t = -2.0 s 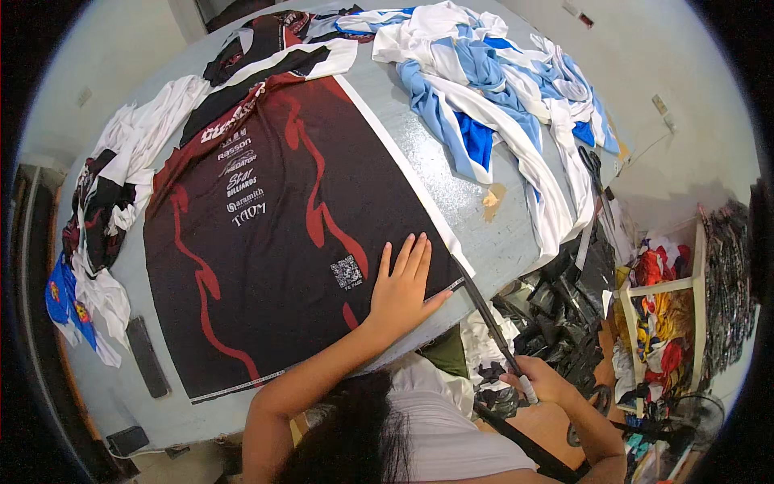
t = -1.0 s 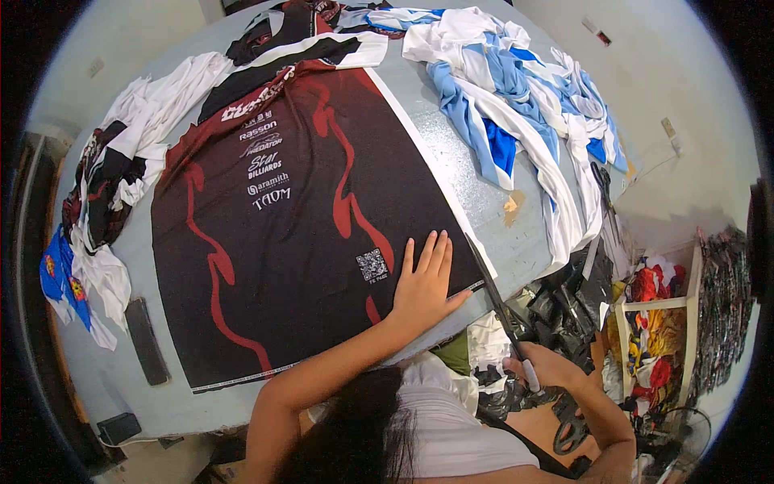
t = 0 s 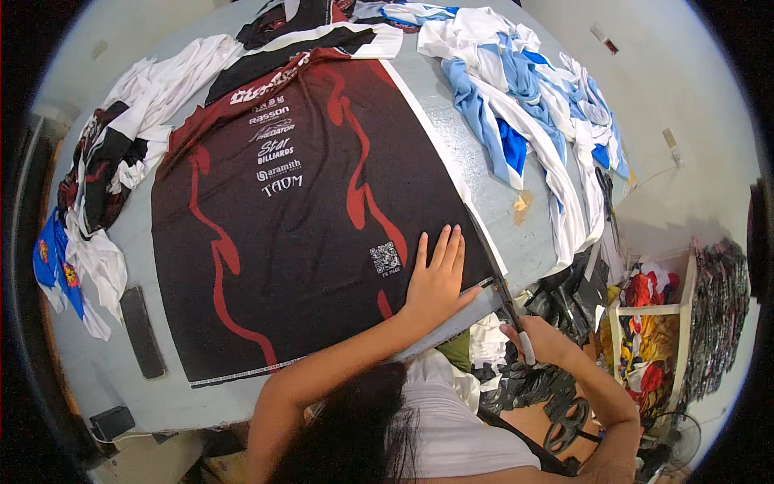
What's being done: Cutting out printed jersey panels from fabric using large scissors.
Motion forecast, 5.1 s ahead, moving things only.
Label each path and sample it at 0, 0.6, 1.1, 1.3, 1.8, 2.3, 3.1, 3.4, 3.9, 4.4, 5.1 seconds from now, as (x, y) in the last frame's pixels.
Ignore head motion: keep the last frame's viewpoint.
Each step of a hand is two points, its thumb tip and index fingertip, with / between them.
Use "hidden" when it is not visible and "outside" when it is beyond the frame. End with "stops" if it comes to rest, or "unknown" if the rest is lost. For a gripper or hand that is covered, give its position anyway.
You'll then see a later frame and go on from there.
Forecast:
large black scissors with white-wrapped handle: (507, 299) (504, 283) (494, 262) (489, 251) (479, 229) (473, 213) (461, 183) (455, 169) (446, 150) (428, 123) (429, 123)
black and red printed jersey panel: hidden (308, 203) (309, 200) (307, 199) (303, 199) (302, 197) (302, 194) (302, 193) (303, 192) (302, 192) (293, 185)
right hand: (502, 328)/(520, 338) (495, 309)/(512, 320) (487, 298)/(500, 306) (485, 280)/(509, 301) (476, 256)/(498, 279) (467, 234)/(496, 270) (452, 200)/(484, 231) (447, 193)/(469, 205) (435, 165)/(458, 185) (418, 135)/(440, 158) (423, 132)/(441, 152)

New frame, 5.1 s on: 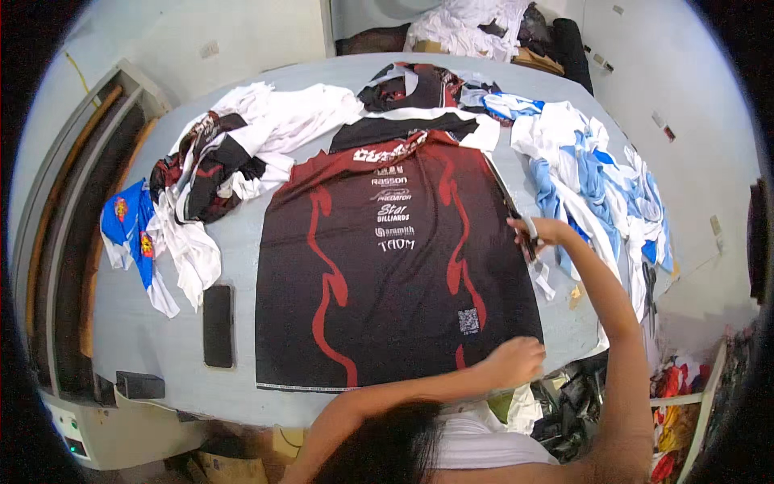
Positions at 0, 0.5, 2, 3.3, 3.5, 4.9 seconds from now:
large black scissors with white-wrapped handle: (515, 215) (548, 307) (593, 350) (523, 309) stops
black and red printed jersey panel: (395, 244) (409, 255) (405, 257) (401, 262) (399, 263) hidden
left hand: (533, 372)/(539, 352) (524, 393)/(529, 378) (537, 277)/(537, 255) (497, 258)/(498, 241) (496, 256)/(497, 242) unknown
right hand: (510, 223)/(520, 241) (547, 329)/(555, 346) (585, 383)/(580, 392) (512, 320)/(516, 357) (510, 316)/(515, 352) (511, 313)/(508, 353)

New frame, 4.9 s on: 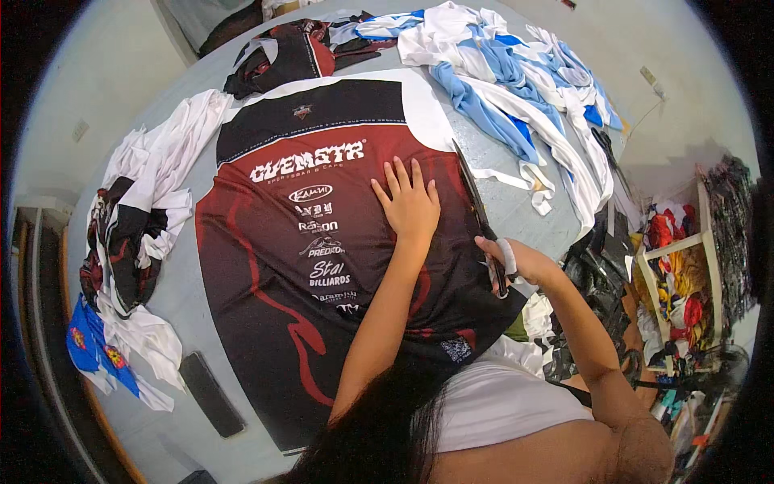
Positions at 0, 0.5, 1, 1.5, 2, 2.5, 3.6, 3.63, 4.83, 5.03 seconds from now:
large black scissors with white-wrapped handle: (485, 225) (487, 227) (495, 235) (488, 226) (486, 227) (492, 232) (519, 276) (520, 277) (535, 307) (527, 303)
black and red printed jersey panel: hidden hidden (338, 236) (337, 237) (336, 237) (336, 238) (330, 232) (332, 233) (319, 250) (320, 251)
right hand: (478, 236)/(494, 279) (481, 241)/(499, 280) (490, 246)/(508, 288) (482, 235)/(500, 277) (480, 237)/(497, 277) (486, 243)/(504, 278) (542, 313)/(547, 306) (542, 313)/(546, 307) (572, 351)/(565, 334) (550, 339)/(558, 333)

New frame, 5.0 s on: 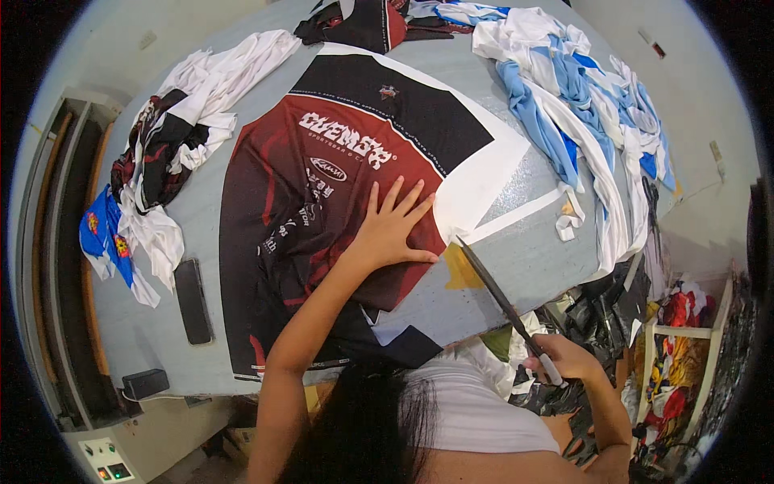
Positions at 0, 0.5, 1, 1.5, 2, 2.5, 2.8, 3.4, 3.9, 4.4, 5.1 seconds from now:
large black scissors with white-wrapped handle: (516, 321) (521, 328) (506, 316) (497, 313) (493, 313) (492, 315) (492, 315) (491, 315) (490, 314) (477, 303) (470, 300)
right hand: (525, 366)/(536, 364) (533, 381)/(545, 370) (512, 359)/(525, 351) (500, 353)/(515, 349) (497, 351)/(512, 353) (495, 354)/(508, 353) (494, 355)/(507, 354) (494, 355)/(507, 355) (493, 355)/(505, 358) (474, 341)/(487, 345) (463, 332)/(478, 340)

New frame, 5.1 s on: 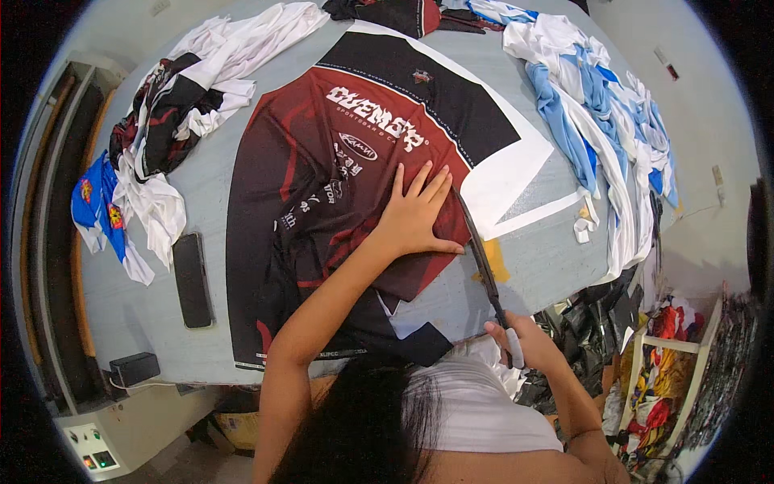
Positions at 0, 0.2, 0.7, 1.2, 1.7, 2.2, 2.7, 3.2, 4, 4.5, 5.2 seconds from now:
large black scissors with white-wrapped handle: (492, 293) (491, 294) (487, 298) (485, 301) (483, 302) (480, 303) (488, 312) (501, 328) (561, 293) (532, 278) (509, 239)
black and red printed jersey panel: (352, 184) (352, 184) (352, 184) hidden hidden hidden (351, 185) (367, 177) (372, 176) (348, 181) (349, 173)
right hand: (486, 325)/(495, 334) (484, 326)/(494, 338) (479, 331)/(488, 343) (473, 335)/(487, 347) (472, 335)/(481, 346) (470, 337)/(479, 347) (483, 352)/(488, 355) (494, 381)/(510, 364) (547, 333)/(539, 333) (532, 325)/(530, 321) (521, 280)/(524, 283)

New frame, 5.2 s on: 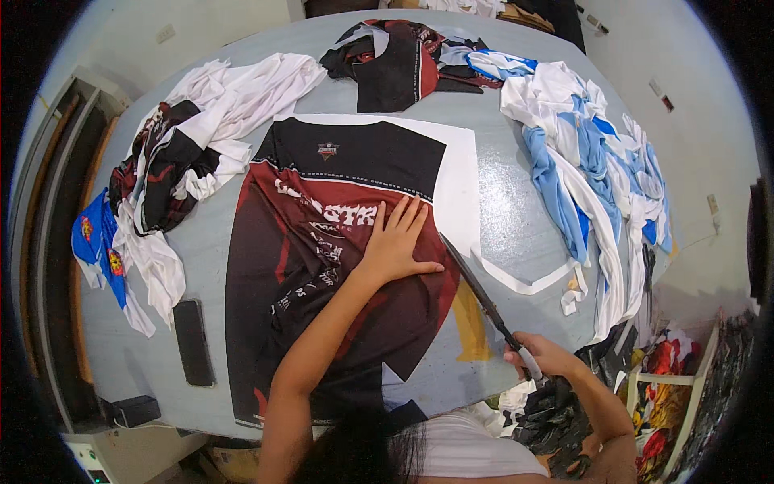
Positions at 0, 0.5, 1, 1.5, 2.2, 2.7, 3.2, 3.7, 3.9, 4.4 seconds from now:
large black scissors with white-wrapped handle: (496, 317) (481, 305) (485, 311) (491, 323) (488, 315) (485, 314) (476, 303) (472, 309) stops
right hand: (504, 358)/(508, 357) (482, 341)/(492, 344) (485, 344)/(492, 349) (493, 357)/(498, 358) (495, 352)/(506, 355) (488, 344)/(496, 350) (472, 338)/(484, 342) (462, 345)/(479, 345) stops

